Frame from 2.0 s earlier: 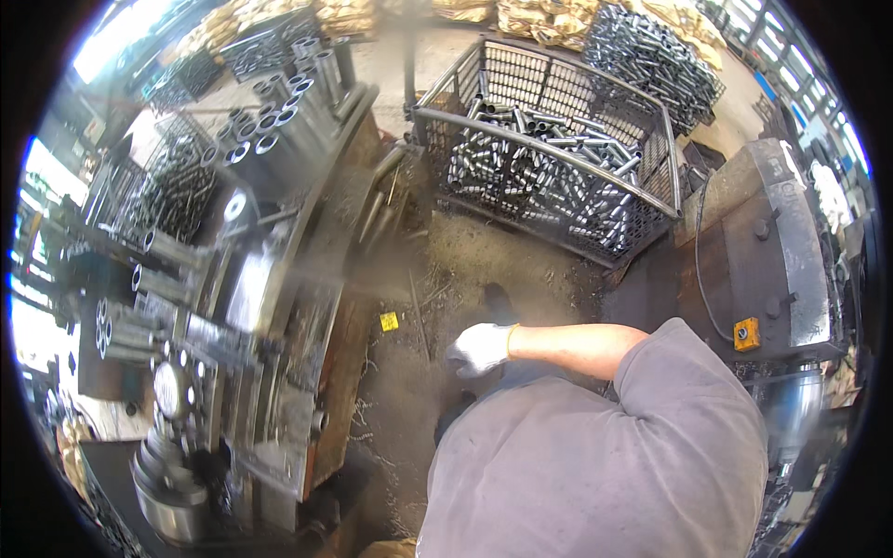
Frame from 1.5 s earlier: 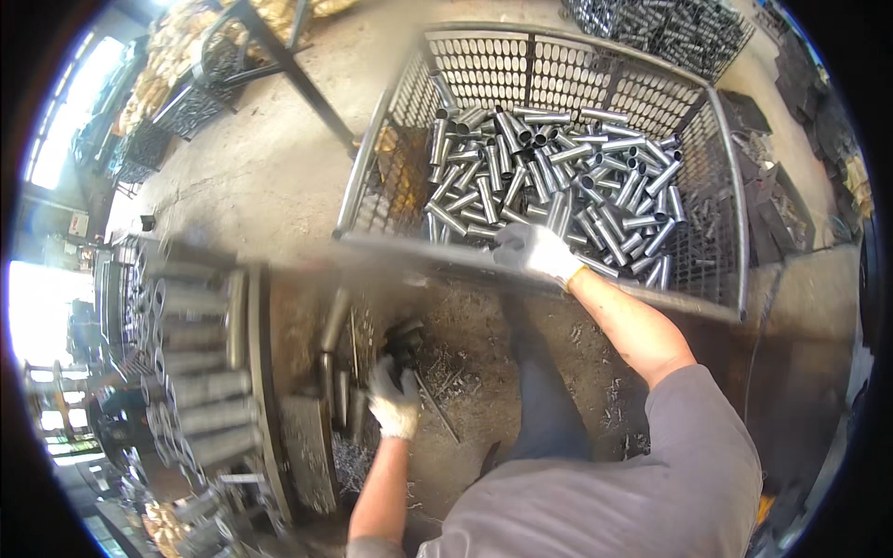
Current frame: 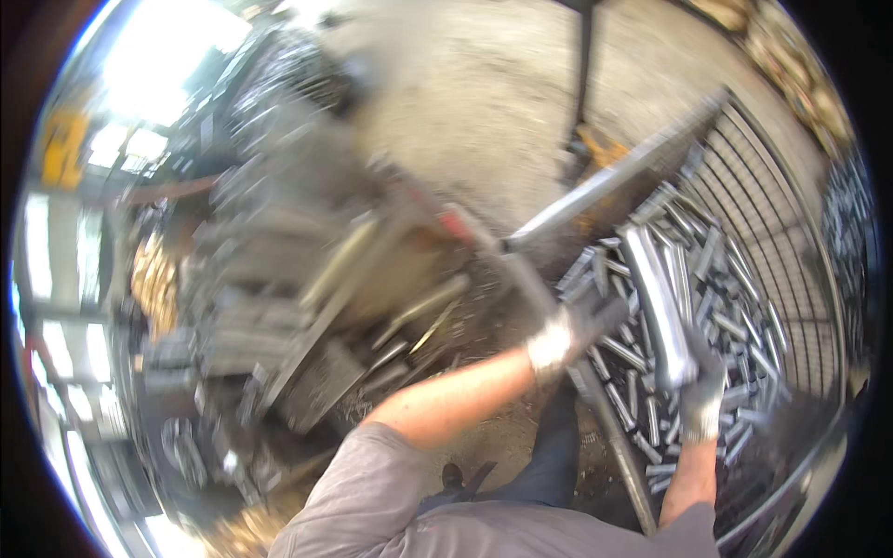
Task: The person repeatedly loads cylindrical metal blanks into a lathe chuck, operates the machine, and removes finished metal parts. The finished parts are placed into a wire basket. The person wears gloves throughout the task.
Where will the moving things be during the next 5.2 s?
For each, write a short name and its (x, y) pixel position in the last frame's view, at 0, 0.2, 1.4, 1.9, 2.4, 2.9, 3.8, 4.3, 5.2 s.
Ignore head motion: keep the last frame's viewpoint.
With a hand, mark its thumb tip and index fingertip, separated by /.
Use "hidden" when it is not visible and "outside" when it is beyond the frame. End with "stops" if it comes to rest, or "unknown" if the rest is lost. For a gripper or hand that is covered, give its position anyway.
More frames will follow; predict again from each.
steel tube with flared end: (647, 300) (401, 451) (228, 470) (227, 473) (224, 483) (210, 484) (210, 484) (210, 484) (207, 493)
steel tube with flared end: (673, 297) (430, 443) (175, 345) (162, 367) stops
steel tube with flared end: (180, 433) (180, 433) (180, 433) (180, 433) (180, 433) (180, 433) (149, 464) (233, 502) (219, 496)
split clamping sleeve half: hidden hidden hidden hidden hidden hidden (162, 446) (254, 505) (218, 498)
split clamping sleeve half: hidden hidden hidden hidden hidden hidden (155, 440) (191, 458) (253, 480)
left hand: (607, 311)/(606, 298) (394, 461)/(427, 444) (233, 472)/(228, 466) (231, 475)/(223, 465) (231, 483)/(213, 464) (202, 487)/(186, 465) (179, 455)/(162, 448) (242, 498)/(245, 490) (202, 489)/(205, 476)
right hand: (677, 360)/(676, 329) (451, 499)/(445, 463) (175, 369)/(178, 352) (168, 433)/(168, 418) (184, 428)/(183, 413) (163, 412)/(159, 395) (169, 452)/(155, 440) (267, 513)/(272, 498) (258, 485)/(254, 480)

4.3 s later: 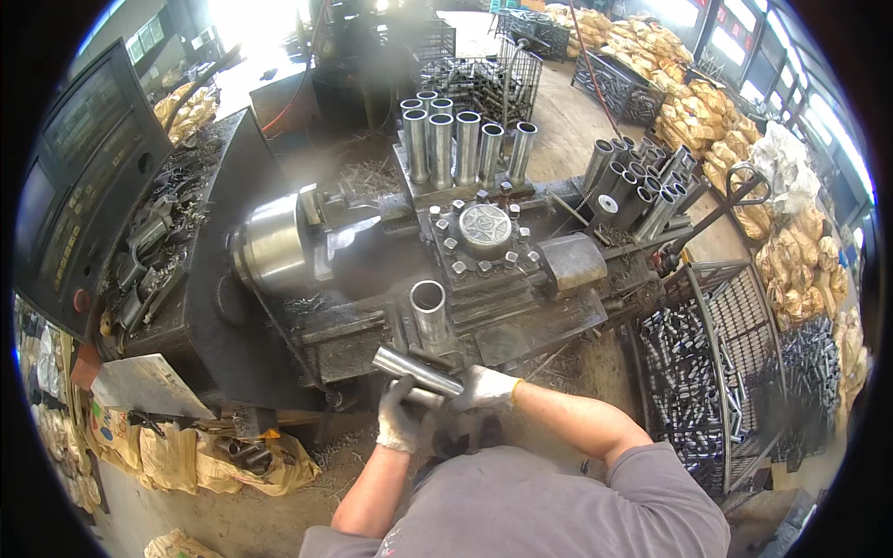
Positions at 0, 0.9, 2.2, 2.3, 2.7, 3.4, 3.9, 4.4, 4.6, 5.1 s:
steel tube with flared end: (430, 315) (355, 340) (389, 220) (386, 220) (387, 217) (387, 217) (387, 217) hidden hidden hidden
steel tube with flared end: (419, 372) (516, 324) (516, 324) (516, 324) (516, 324) (516, 324) (477, 426) hidden hidden hidden
split clamping sleeve half: (423, 396) (341, 363) hidden hidden hidden hidden hidden hidden hidden hidden
split clamping sleeve half: (417, 256) (424, 361) hidden hidden hidden hidden hidden hidden hidden hidden
left hand: (402, 379)/(412, 369) (317, 331)/(336, 315) (267, 461)/(284, 462) (257, 463)/(273, 463) (252, 450)/(265, 450) (174, 304)/(154, 283) (433, 543)/(433, 544) outside outside (684, 555)/(688, 548)
right hand: (452, 413)/(449, 394) (429, 370)/(428, 360) (413, 246)/(406, 226) (426, 243)/(417, 226) (410, 217)/(406, 191) (568, 331)/(568, 284) (509, 523)/(485, 521) unknown

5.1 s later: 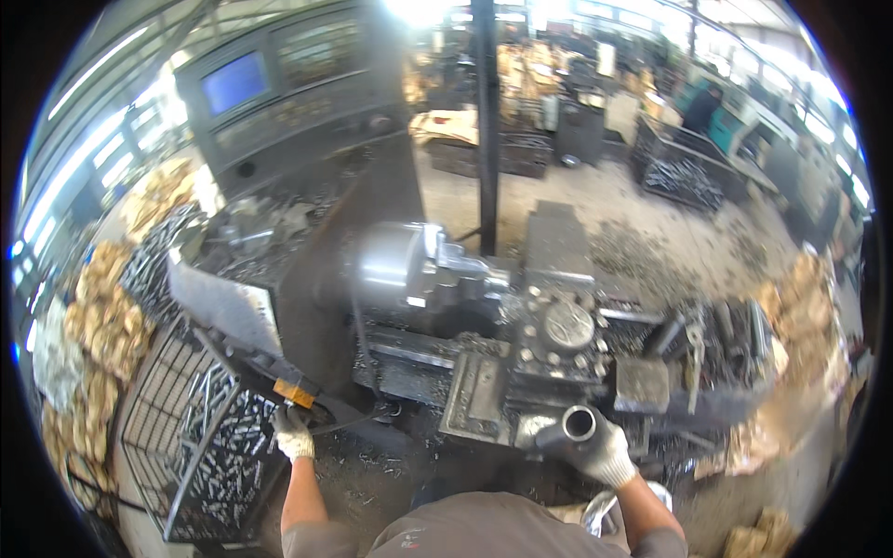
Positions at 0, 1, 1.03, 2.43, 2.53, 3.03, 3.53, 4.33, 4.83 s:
steel tube with flared end: (565, 431) (568, 426) (568, 426) (568, 426) (568, 426) (568, 426) (552, 420) (430, 318) (501, 282)
steel tube with flared end: (491, 279) (491, 279) (491, 279) (471, 395) (466, 412) (602, 523) hidden hidden hidden
split clamping sleeve half: hidden hidden hidden (455, 401) (457, 425) (438, 423) (446, 443) (441, 345) hidden
split clamping sleeve half: hidden hidden hidden (471, 391) (476, 398) (476, 398) (476, 398) (440, 332) hidden
left hand: (291, 410)/(286, 408) (427, 279)/(423, 237) (429, 275)/(429, 232) (468, 387)/(486, 353) (465, 391)/(475, 386) (426, 392)/(449, 400) (442, 409)/(463, 423) (441, 348)/(460, 344) (333, 422)/(340, 424)
right hand: (555, 443)/(574, 410) (601, 254)/(606, 257) (625, 253)/(634, 256) (455, 418)/(468, 396) (472, 425)/(461, 426) (590, 545)/(597, 541) (539, 436)/(554, 416) (430, 379)/(459, 332) (532, 311)/(529, 290)

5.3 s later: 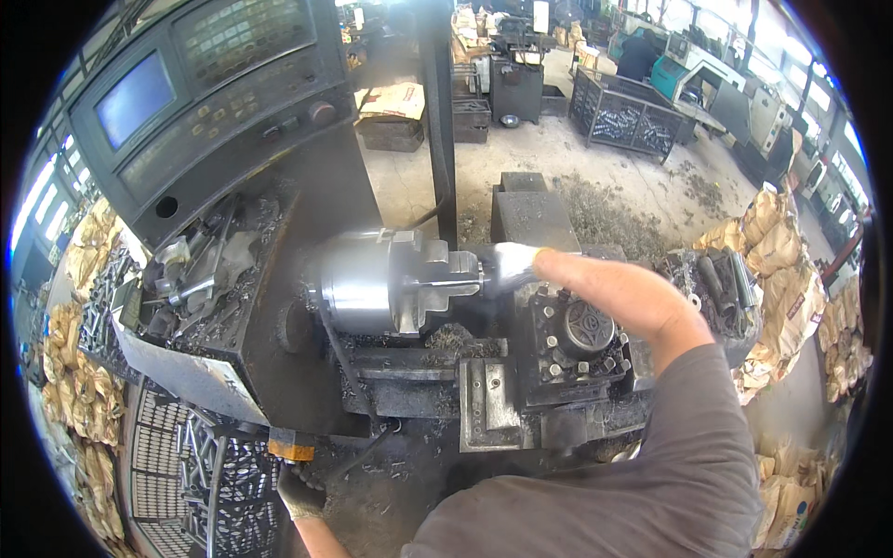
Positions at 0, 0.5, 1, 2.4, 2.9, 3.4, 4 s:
left hand: (284, 459)/(292, 469) (264, 444)/(237, 432) (301, 179)/(276, 138) outside outside outside outside
right hand: (487, 294)/(480, 273) (578, 386)/(574, 371) (546, 468)/(547, 449) outside unknown

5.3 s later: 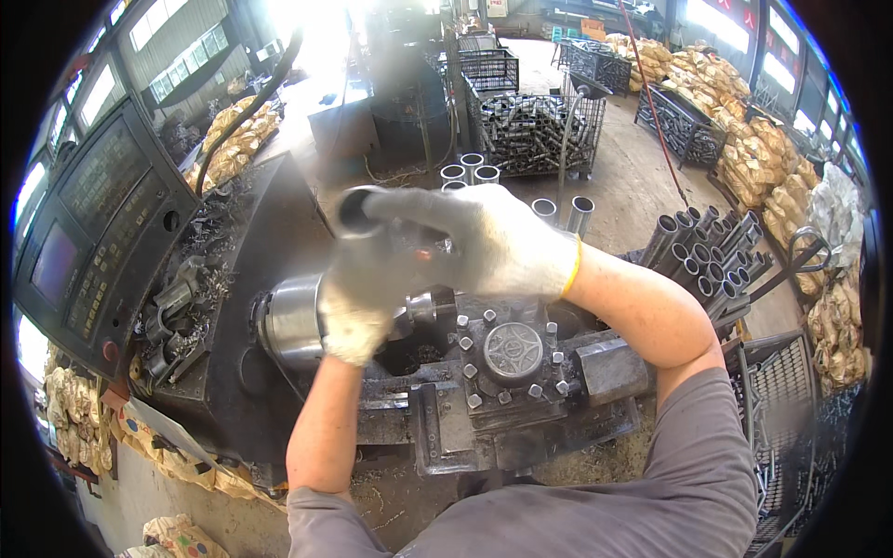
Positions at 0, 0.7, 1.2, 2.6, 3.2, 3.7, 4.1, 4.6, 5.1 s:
steel tube with flared end: (423, 307) (414, 308) (406, 422) (530, 449) stops
steel tube with flared end: (384, 227) (443, 429) hidden (363, 446) (401, 429) (424, 300) (427, 303) (398, 316) (398, 316)
split clamping sleeve half: hidden hidden (440, 429) (351, 455) (404, 450) hidden hidden hidden hidden
split clamping sleeve half: hidden hidden (443, 405) (436, 451) (419, 437) hidden hidden hidden hidden
left hand: (402, 263)/(382, 239) (465, 426)/(455, 414) (405, 496)/(398, 432) (311, 426)/(349, 414) (354, 425)/(394, 397) (338, 489)/(345, 482) (267, 496)/(286, 500) (262, 492)/(270, 491) (147, 317)/(123, 289)
right hand: (408, 264)/(393, 216) (435, 335)/(442, 313) (456, 448)/(455, 395) (430, 474)/(438, 448) (404, 487)/(419, 434) (457, 322)/(458, 301) (449, 326)/(456, 308) (455, 298)/(453, 258) (616, 421)/(618, 399)

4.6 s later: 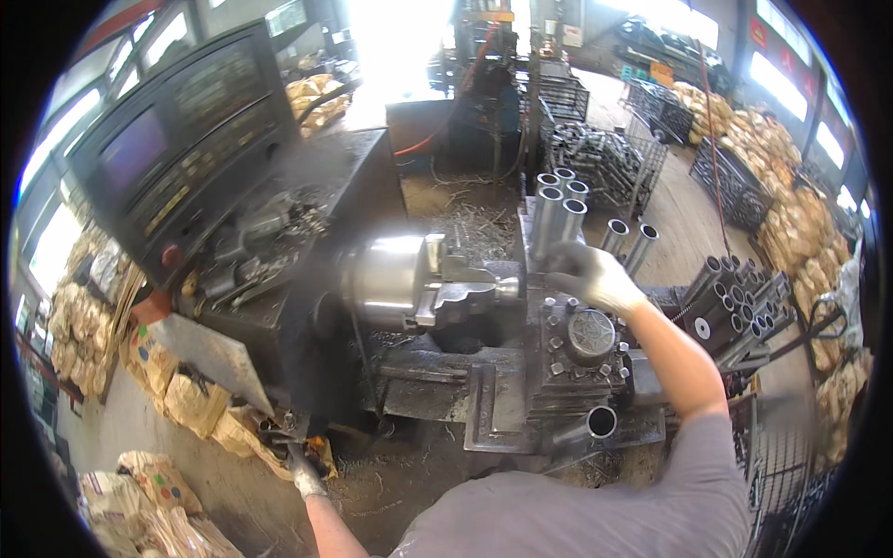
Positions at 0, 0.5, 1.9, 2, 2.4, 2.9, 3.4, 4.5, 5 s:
steel tube with flared end: (585, 430) (585, 430) outside outside hidden hidden hidden hidden hidden
left hand: (284, 441)/(291, 443) (224, 234)/(205, 200) outside outside unknown
right hand: (554, 282)/(553, 251) (659, 421)/(662, 402) outside outside unknown

